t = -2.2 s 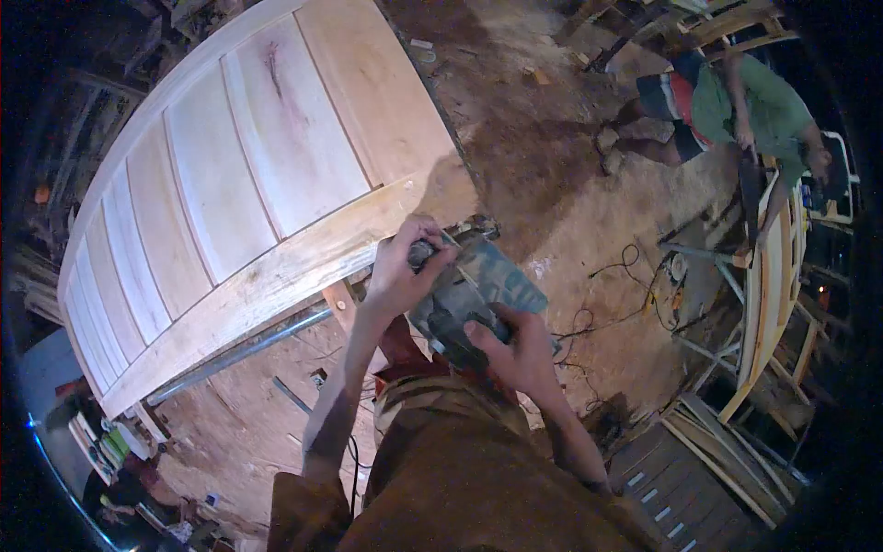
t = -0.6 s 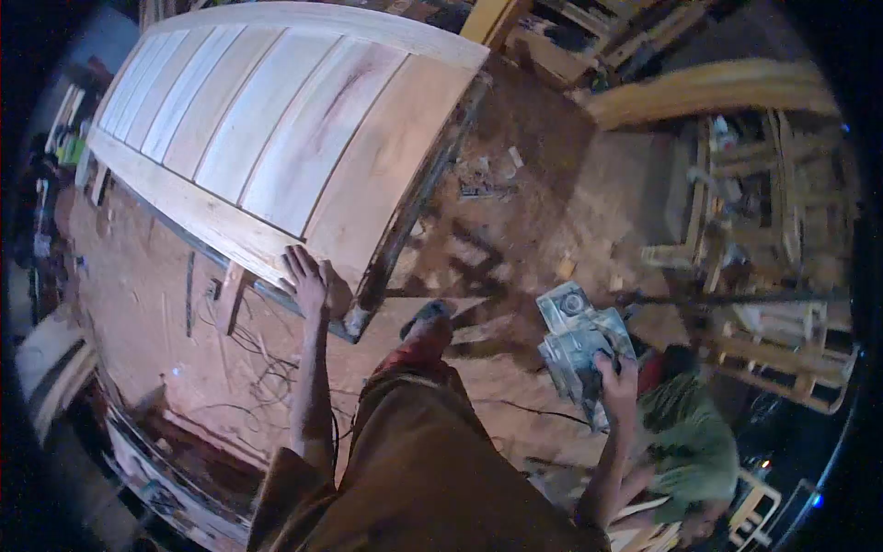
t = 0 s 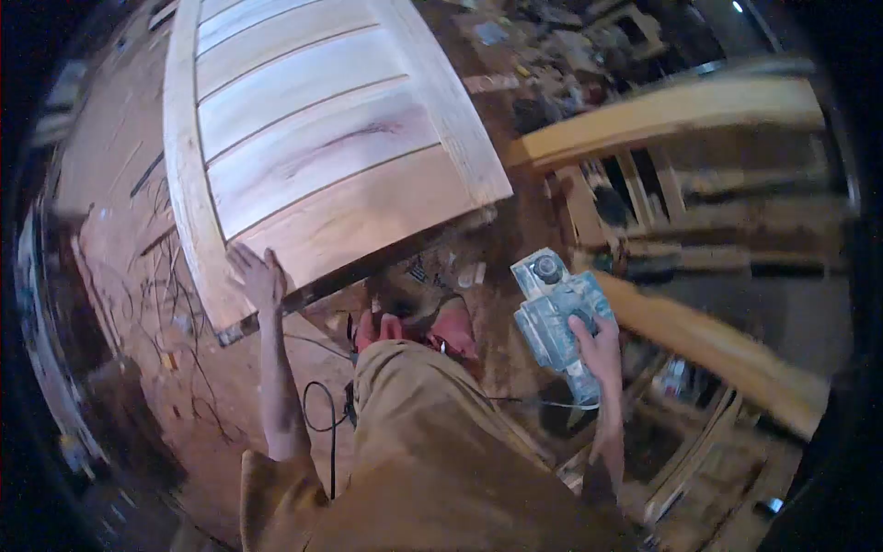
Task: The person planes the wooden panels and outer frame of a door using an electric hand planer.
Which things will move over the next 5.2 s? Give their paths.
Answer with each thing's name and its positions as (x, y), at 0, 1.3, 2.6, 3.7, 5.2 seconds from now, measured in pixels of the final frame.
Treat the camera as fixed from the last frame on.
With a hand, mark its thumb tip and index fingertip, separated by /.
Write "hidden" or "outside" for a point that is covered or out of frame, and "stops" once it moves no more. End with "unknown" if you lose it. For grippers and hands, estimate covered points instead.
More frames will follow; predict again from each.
teal electric hand planer: (563, 317) (538, 157) (552, 184) (570, 168) (525, 196)
planer power cord: (324, 411) hidden hidden (561, 249) (543, 265)
left hand: (267, 247)/(237, 240) (391, 236)/(352, 237) (533, 348)/(523, 351) (568, 243)/(557, 241) (546, 259)/(538, 258)
right hand: (569, 318)/(573, 317) (539, 146)/(524, 146) (546, 154)/(550, 162) (583, 170)/(575, 174) (529, 202)/(526, 200)

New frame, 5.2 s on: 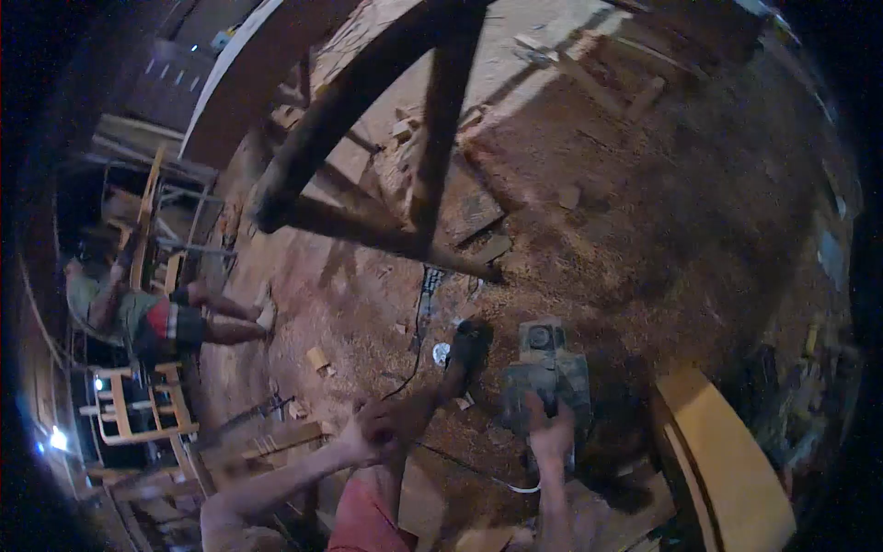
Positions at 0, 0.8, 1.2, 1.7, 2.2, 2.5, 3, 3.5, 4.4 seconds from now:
teal electric hand planer: (546, 386) (498, 442) hidden (81, 107) (136, 64) (174, 55) (199, 51) (137, 55) (194, 32)
planer power cord: (455, 461) (448, 494) (239, 488) (109, 355) (126, 307) (123, 250) (122, 150) (71, 112) (155, 83)
left hand: (391, 438)/(390, 422) (391, 445)/(392, 428) (230, 428)/(221, 417) (116, 283)/(121, 298) (123, 273)/(131, 285) (120, 249)/(125, 259) (115, 170)/(115, 170) (138, 55)/(160, 25) (139, 113)/(145, 108)
right hand: (531, 396)/(543, 394) (468, 452)/(512, 445) unknown

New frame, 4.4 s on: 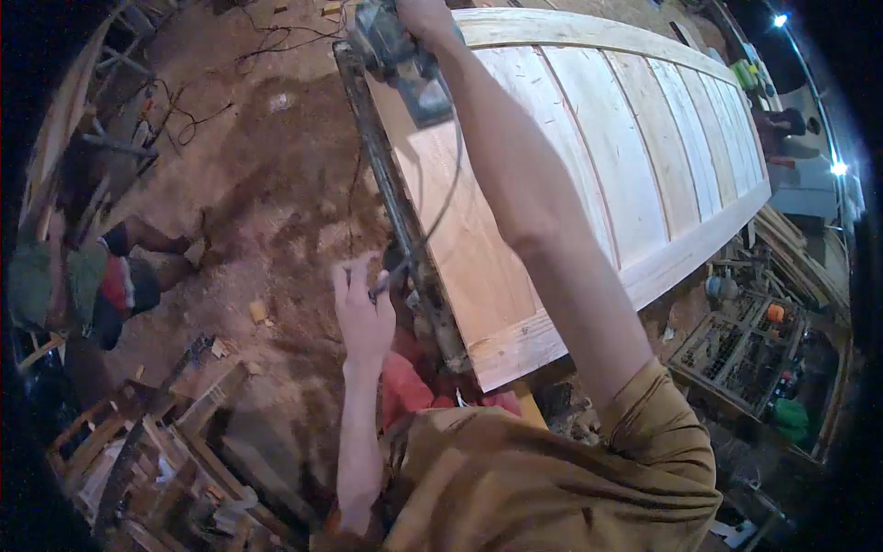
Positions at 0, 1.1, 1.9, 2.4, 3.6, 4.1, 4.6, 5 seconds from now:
teal electric hand planer: (400, 52) (539, 314) (426, 75) (534, 396) (379, 87) (519, 400) (475, 284) (384, 58)
planer power cord: (414, 251) (483, 418) (439, 274) (512, 445) (370, 289) (505, 462) (470, 465) (393, 281)
left hand: (378, 273)/(374, 255) (474, 359)/(478, 338) (389, 273)/(387, 255) (514, 390)/(527, 361) (313, 287)/(315, 268) (504, 410)/(524, 381) (442, 398)/(427, 363) (368, 296)/(374, 283)
right hand: (372, 11)/outside (555, 321)/(546, 310) (422, 10)/(441, 20) (530, 436)/(532, 416) (371, 26)/(394, 40) (516, 438)/(514, 424) (465, 281)/(472, 273) outside/(385, 6)

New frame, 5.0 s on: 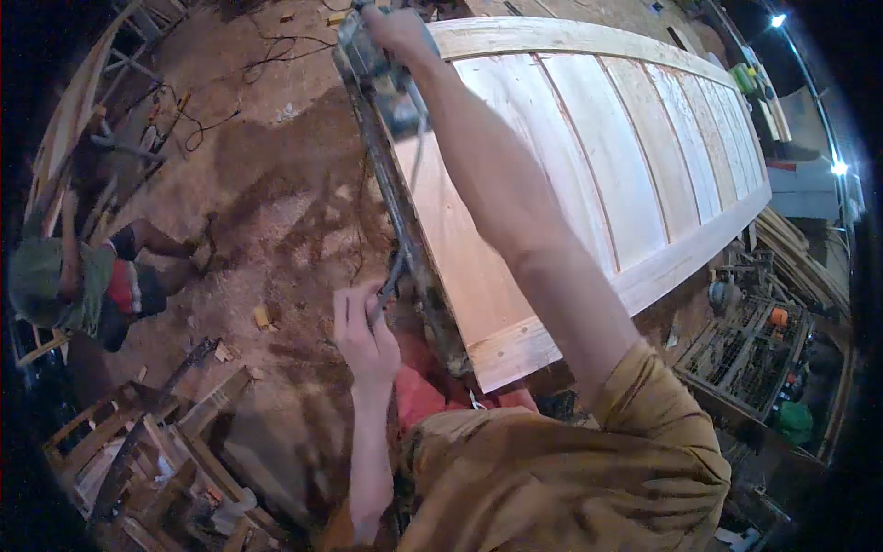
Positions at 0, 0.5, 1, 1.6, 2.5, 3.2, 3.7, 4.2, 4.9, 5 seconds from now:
teal electric hand planer: (386, 66) (526, 330) (537, 320) (416, 57) (578, 445) (506, 409) (479, 391) (481, 382) (487, 406) (495, 423)
planer power cord: (393, 276) (503, 411) (498, 433) (410, 227) (516, 503) (425, 444) (436, 423) (443, 421) (433, 438) (437, 449)
left hand: (369, 290)/(375, 278) (488, 325)/(493, 286) (480, 367)/(485, 339) (386, 262)/(382, 242) (492, 475)/(494, 463) (410, 406)/(415, 396) (417, 396)/(421, 391) (425, 399)/(430, 392) (414, 398)/(421, 388) (416, 405)/(422, 395)
right hand: (366, 6)/(386, 16) (532, 339)/(532, 322) (545, 332)/(539, 321) outside/(428, 20) (587, 456)/(589, 442) (506, 413)/(510, 410) (477, 392)/(485, 388) (478, 384)/(483, 379) (479, 409)/(487, 404) (487, 430)/(495, 424)

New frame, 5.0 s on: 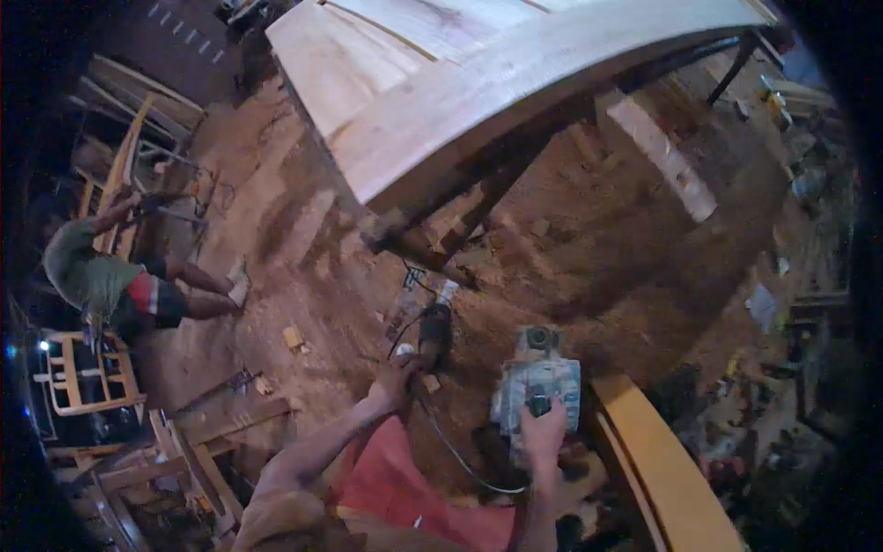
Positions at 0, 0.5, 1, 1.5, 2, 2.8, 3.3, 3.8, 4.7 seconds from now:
teal electric hand planer: (538, 391) (381, 260) (295, 98) (243, 40) (238, 24) (260, 29) (383, 93) (268, 25) (274, 18)
planer power cord: (455, 455) (187, 446) (180, 229) (166, 198) (185, 100) (187, 65) (227, 159) (184, 198) (203, 95)
left hand: (413, 382)/(420, 364) (248, 268)/(230, 202) (262, 126)/(265, 76) (190, 138)/(203, 146) (179, 94)/(190, 102) (231, 29)/(239, 9) (319, 129)/(337, 62) (176, 181)/(185, 177) (178, 97)/(183, 93)
right hand: (523, 403)/(540, 393) (311, 377)/(401, 369) (266, 109)/(306, 138) (236, 28)/(257, 45) (232, 4)/(240, 16) (277, 23)/(312, 38) (390, 124)/(443, 156) outside/(283, 13) outside/(282, 3)

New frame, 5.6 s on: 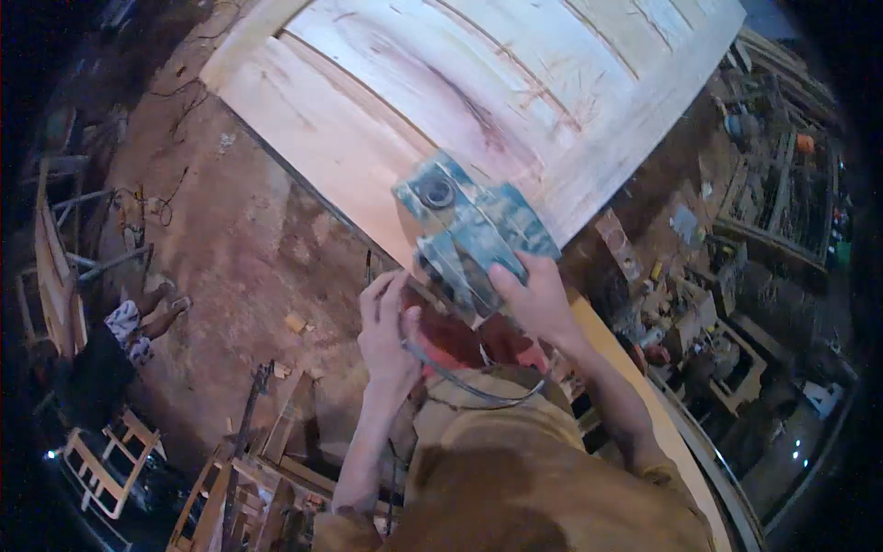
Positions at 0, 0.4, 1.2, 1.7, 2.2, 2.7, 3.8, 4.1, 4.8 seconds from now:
teal electric hand planer: (472, 241) (292, 93) (275, 109) (553, 413) (560, 383) (513, 298) (518, 309) (606, 374) (740, 340)
planer power cord: (455, 384) (347, 326) (227, 324) (474, 442) (473, 412) (467, 361) (489, 371) (488, 403) hidden
left hand: (415, 303)/(406, 268) (290, 305)/(288, 288) (213, 286)/(210, 278) (444, 409)/(440, 397) (441, 385)/(439, 381) (432, 339)/(429, 329) (432, 325)/(427, 315) (391, 404)/(384, 395) (507, 360)/(503, 366)
right hand: (493, 266)/(493, 253) (267, 61)/(301, 78) (257, 81)/(283, 86) (568, 423)/(567, 410) (566, 381)/(570, 375) (512, 305)/(517, 298) (526, 306)/(529, 303) (606, 380)/(608, 378) (752, 338)/(751, 342)

